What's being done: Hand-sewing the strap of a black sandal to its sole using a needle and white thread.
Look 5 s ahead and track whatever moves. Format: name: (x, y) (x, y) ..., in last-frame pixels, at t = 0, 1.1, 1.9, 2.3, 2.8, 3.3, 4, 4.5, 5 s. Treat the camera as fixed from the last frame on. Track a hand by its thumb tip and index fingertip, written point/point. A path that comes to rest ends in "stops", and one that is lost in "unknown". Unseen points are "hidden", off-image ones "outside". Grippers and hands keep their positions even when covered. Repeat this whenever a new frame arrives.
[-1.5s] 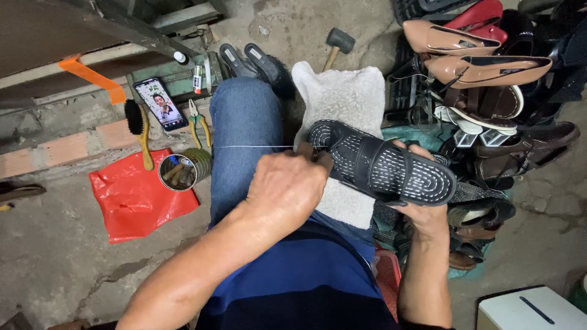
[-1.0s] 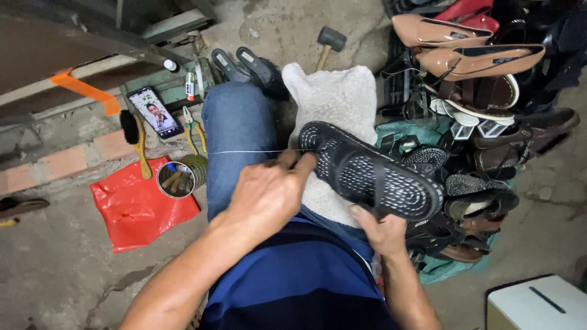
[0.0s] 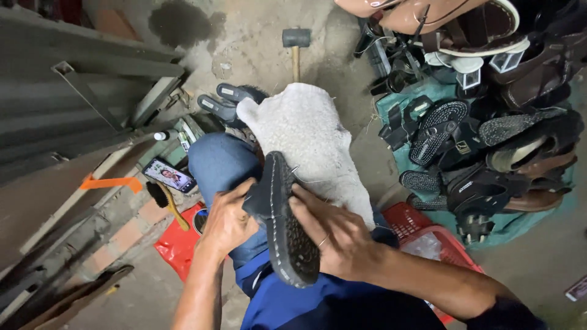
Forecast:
black sandal with white stitching: (286, 218) (275, 242) (274, 229) (275, 232) (265, 216) (268, 217) (274, 199) (266, 201) (262, 208)
sewing awl needle: hidden hidden hidden hidden (231, 214) (214, 227) (214, 241) (231, 217) (217, 205)
white thread: (305, 179) (305, 179) (277, 192) (256, 199) (235, 207) (226, 208) (222, 207) (235, 206) (226, 196)
left hand: (269, 206)/(253, 214) (269, 220)/(252, 184) (249, 210)/(250, 181) (248, 214)/(243, 180) (249, 216)/(204, 190) (226, 226)/(224, 225) (224, 231)/(225, 233) (239, 210)/(243, 219) (229, 197)/(219, 204)
right hand: (291, 232)/(298, 204) (362, 175)/(373, 168) (284, 191)/(270, 185) (295, 201)/(259, 187) (275, 186)/(243, 169) (302, 243)/(303, 227) (315, 224)/(308, 197) (299, 222)/(284, 204) (285, 231)/(267, 211)

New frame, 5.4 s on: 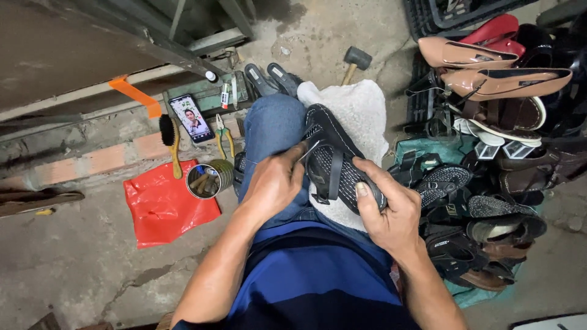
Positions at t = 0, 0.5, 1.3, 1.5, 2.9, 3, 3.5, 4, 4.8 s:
black sandal with white stitching: (339, 160) (341, 162) (333, 163) (294, 171) (312, 176) (304, 174) (355, 166) (378, 162) (381, 167)
sewing awl needle: (303, 156) (305, 144) (219, 175) (187, 174) hidden hidden (243, 172) (314, 176) (323, 163)
white thread: (312, 147) (317, 133) (280, 164) (257, 172) (359, 154) (352, 154) (287, 152) (273, 158) (273, 158)
left hand: (296, 166)/(307, 149) (310, 144)/(317, 136) (250, 179)/(255, 189) (200, 162)/(211, 180) (286, 170)/(288, 158) (279, 167)/(281, 157) (266, 166)/(261, 146) (301, 197)/(314, 179) (319, 177)/(332, 166)
right hand: (362, 184)/(355, 161) (367, 192)/(358, 168) (348, 192)/(344, 166) (352, 199)/(359, 160) (405, 131)/(399, 143) (385, 157)/(382, 165) (344, 202)/(380, 159) (381, 195)/(414, 146) (367, 201)/(408, 150)

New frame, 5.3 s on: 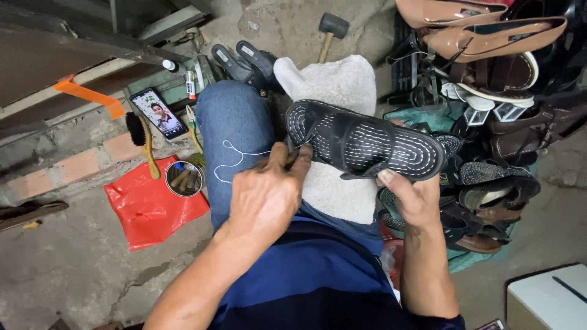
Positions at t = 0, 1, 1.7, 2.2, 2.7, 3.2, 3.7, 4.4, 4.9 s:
black sandal with white stitching: (364, 142) (367, 139) (372, 137) (355, 152) (318, 153) (277, 179) (288, 186) (290, 165) (284, 170)
white thread: (237, 154) (237, 154) (237, 154) (237, 154) (237, 154) (237, 154) (305, 150) (301, 147) (298, 144)
left hand: (294, 169)/(309, 154) (295, 169)/(310, 152) (295, 169)/(310, 151) (285, 154)/(300, 146) (284, 145)/(273, 155) (261, 156)/(267, 116) (267, 160)/(271, 122) (274, 143)/(276, 107) (266, 151)/(271, 113)
right hand: (381, 176)/(381, 151) (393, 170)/(390, 151) (413, 166)/(410, 138) (360, 185)/(357, 149) (323, 189)/(336, 136) (294, 233)/(305, 169) (323, 154)/(321, 151) (310, 152)/(304, 141) (305, 146)/(303, 136)

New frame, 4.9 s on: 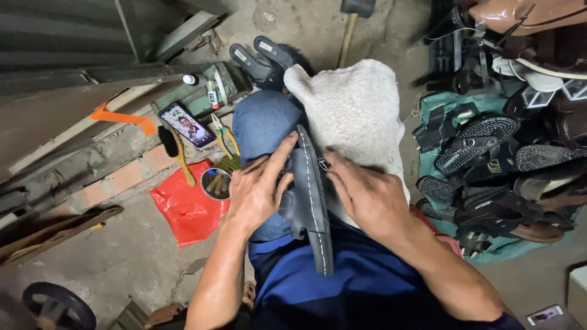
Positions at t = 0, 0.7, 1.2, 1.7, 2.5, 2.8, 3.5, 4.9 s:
black sandal with white stitching: (310, 198) (313, 200) (309, 198) (313, 198) (313, 188) (309, 192) (316, 195) (329, 193)
sewing awl needle: hidden (282, 179) (235, 205) (246, 202) (267, 200) (265, 206) (247, 200) (272, 205)
white thread: (324, 165) (285, 176) (272, 188) (285, 178) (291, 185) (288, 184) (289, 181) (300, 183)
left hand: (291, 175)/(292, 139) (298, 181)/(269, 139) (257, 205)/(220, 177) (261, 201)/(264, 201) (285, 200)/(284, 203) (288, 207)/(281, 205) (262, 191)/(264, 184) (288, 197)/(291, 198)
right hand: (331, 172)/(328, 161) (341, 179)/(309, 162) (330, 181)/(321, 160) (368, 255)/(386, 260) (338, 237)/(333, 196) (334, 238)/(324, 199) (341, 239)/(332, 202) (365, 232)/(358, 197)

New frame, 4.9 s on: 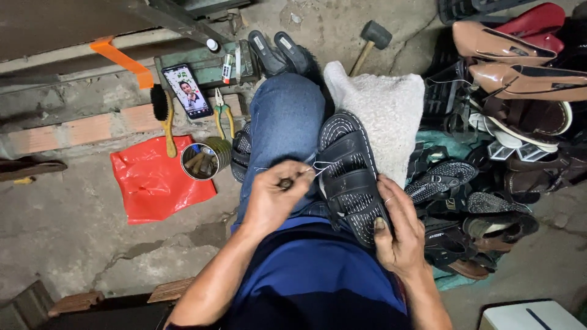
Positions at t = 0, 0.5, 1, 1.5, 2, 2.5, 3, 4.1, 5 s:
black sandal with white stitching: (352, 180) (338, 183) (336, 186) (336, 186) (336, 187) (337, 187) (338, 191) (392, 181) (400, 193)
sewing awl needle: (292, 181) hidden hidden hidden hidden hidden hidden (338, 198) (344, 185)
white thread: (321, 167) (298, 171) (292, 168) (285, 167) (272, 171) (271, 171) (307, 169) stops
left hand: (310, 176)/(312, 178) (264, 175)/(272, 183) (253, 168)/(260, 170) (214, 162)/(218, 153) (299, 190)/(309, 183) (300, 190)/(314, 173) (286, 181)/(294, 166) (331, 217)/(353, 190) (336, 202)/(353, 184)
right hand: (383, 220)/(382, 186) (343, 232)/(350, 197) (481, 189)/(490, 192) (358, 176)/(359, 165) (362, 178)/(361, 174) (411, 190)/(402, 204) (334, 268)/(359, 207) (453, 202)/(441, 199) (406, 222)/(398, 222)

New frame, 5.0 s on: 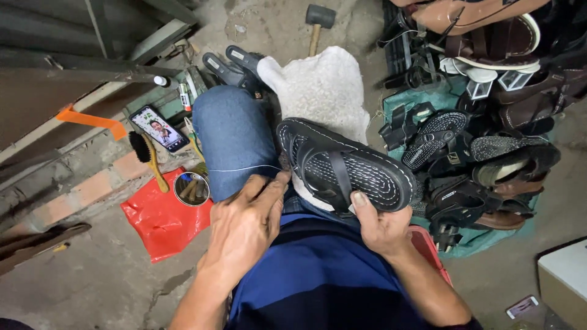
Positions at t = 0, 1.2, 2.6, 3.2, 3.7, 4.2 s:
black sandal with white stitching: (346, 167) (360, 144) (329, 173) (278, 196) (279, 193) (286, 193)
white thread: (243, 169) (243, 169) (243, 169) (243, 169) (295, 167) hidden
left hand: (276, 195)/(287, 172) (290, 185)/(301, 171) (283, 171)/(278, 173) (240, 180)/(249, 161) (262, 170)/(260, 161) (269, 170)/(263, 164)
right hand: (356, 195)/(350, 196) (397, 156)/(396, 140) (335, 208)/(353, 163) (311, 211)/(315, 181) (306, 190)/(304, 191) (303, 173)/(291, 154)

